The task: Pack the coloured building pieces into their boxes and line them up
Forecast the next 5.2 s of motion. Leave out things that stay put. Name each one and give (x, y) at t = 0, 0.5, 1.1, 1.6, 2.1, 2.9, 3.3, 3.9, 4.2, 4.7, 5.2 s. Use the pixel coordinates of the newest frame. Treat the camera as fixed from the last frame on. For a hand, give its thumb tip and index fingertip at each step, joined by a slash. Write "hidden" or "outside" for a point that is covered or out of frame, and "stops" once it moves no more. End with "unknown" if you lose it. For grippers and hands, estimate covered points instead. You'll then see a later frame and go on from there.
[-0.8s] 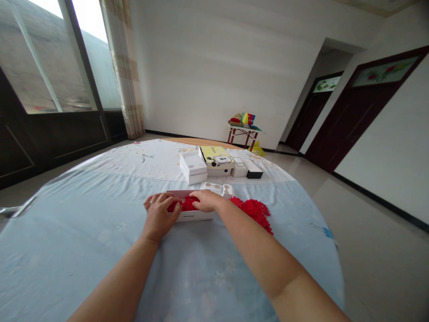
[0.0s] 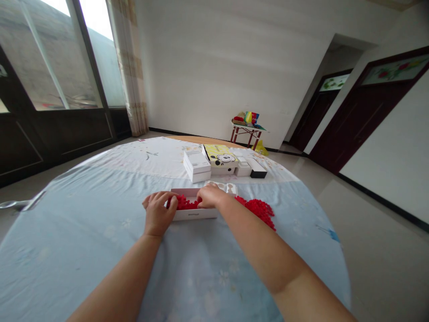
bunch of red building pieces: (193, 204) (189, 203) (198, 202) (204, 202) (204, 202) (204, 202) hidden hidden hidden hidden hidden
bunch of red building pieces: hidden hidden hidden (240, 208) (238, 204) (233, 188) (197, 197) (198, 201) stops
left hand: (174, 197)/(179, 199) (177, 198)/(179, 199) (176, 199)/(179, 199) (162, 195)/(167, 193) (162, 194)/(167, 192) (163, 195)/(168, 193) (161, 196)/(167, 193) (162, 195)/(168, 193) (163, 195)/(167, 193) stops
right hand: (199, 207)/(198, 205) (191, 211)/(189, 208) (187, 208)/(185, 200) (234, 202)/(238, 192) (240, 212)/(234, 197) (232, 198)/(229, 175) (201, 208)/(187, 190) (202, 203)/(193, 200) (232, 195)/(226, 188) (263, 238)/(265, 207) (260, 224)/(262, 204)

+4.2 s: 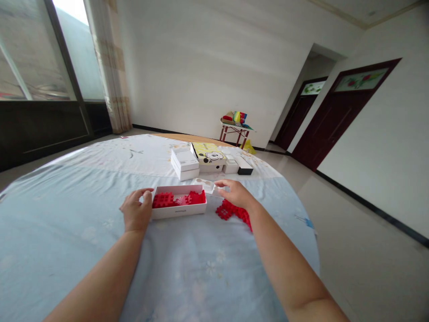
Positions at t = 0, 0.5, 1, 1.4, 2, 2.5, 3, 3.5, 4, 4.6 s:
bunch of red building pieces: hidden (251, 217) (249, 212) (247, 209) (202, 189) (185, 194) (182, 197) stops
right hand: (219, 191)/(213, 184) (248, 230)/(250, 202) (245, 217)/(247, 198) (247, 218)/(246, 196) (199, 200)/(194, 173) (182, 203)/(179, 184) (202, 189)/(199, 179) (240, 208)/(241, 196) (245, 211)/(242, 191) (238, 210)/(239, 191)

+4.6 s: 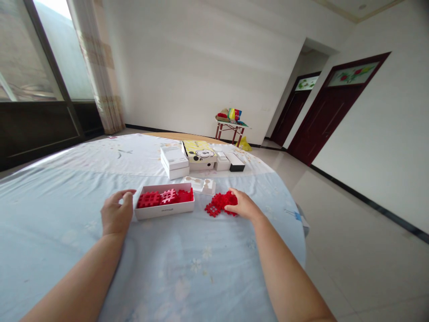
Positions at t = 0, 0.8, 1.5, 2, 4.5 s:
bunch of red building pieces: (231, 200) (231, 203) (184, 189) (187, 192) (185, 195)
right hand: (227, 208)/(228, 189) (236, 215)/(230, 197) (186, 199)/(175, 177) (186, 204)/(179, 185) unknown

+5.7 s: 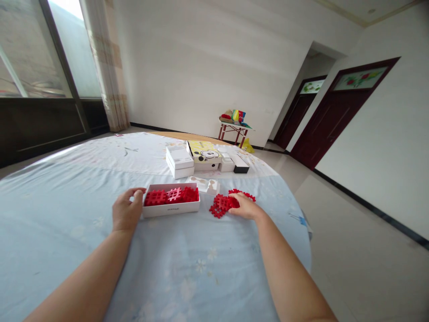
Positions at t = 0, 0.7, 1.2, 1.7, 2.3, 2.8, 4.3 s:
bunch of red building pieces: (230, 203) (224, 204) (225, 203) (181, 181) (156, 190) (159, 187) (159, 187)
right hand: (229, 212)/(228, 197) (226, 212)/(218, 193) (225, 210)/(222, 192) (178, 191)/(178, 175) (155, 192)/(156, 190) (163, 183)/(165, 183) (248, 205)/(244, 192)

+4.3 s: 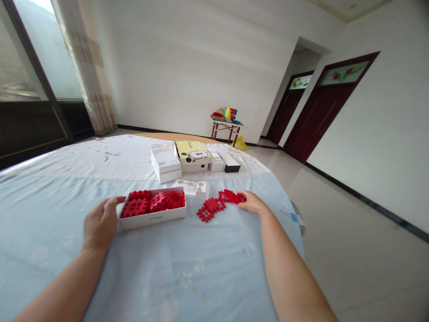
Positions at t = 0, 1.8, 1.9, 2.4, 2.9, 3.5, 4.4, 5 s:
small stack of red building pieces: (240, 198) (230, 192) (230, 191) (232, 191) (231, 191) (230, 189) (160, 189) (157, 193)
right hand: (239, 206)/(235, 192) (229, 190)/(226, 190) (231, 187)/(228, 191) (232, 191)/(233, 193) (231, 193)/(230, 184) (230, 190)/(229, 187) (166, 191)/(159, 189) (158, 198)/(155, 190)

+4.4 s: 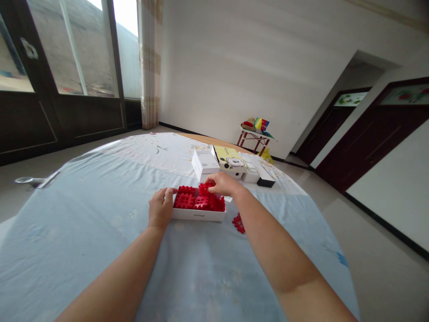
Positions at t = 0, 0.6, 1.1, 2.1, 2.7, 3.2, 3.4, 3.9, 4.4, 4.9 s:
right hand: (211, 190)/(205, 187) (203, 195)/(199, 187) (209, 193)/(207, 193) (208, 193)/(204, 194) (226, 185)/(224, 185) (258, 216)/(254, 204) (259, 216)/(254, 204) (244, 220)/(245, 208) (253, 208)/(253, 208) (250, 214)/(250, 209)

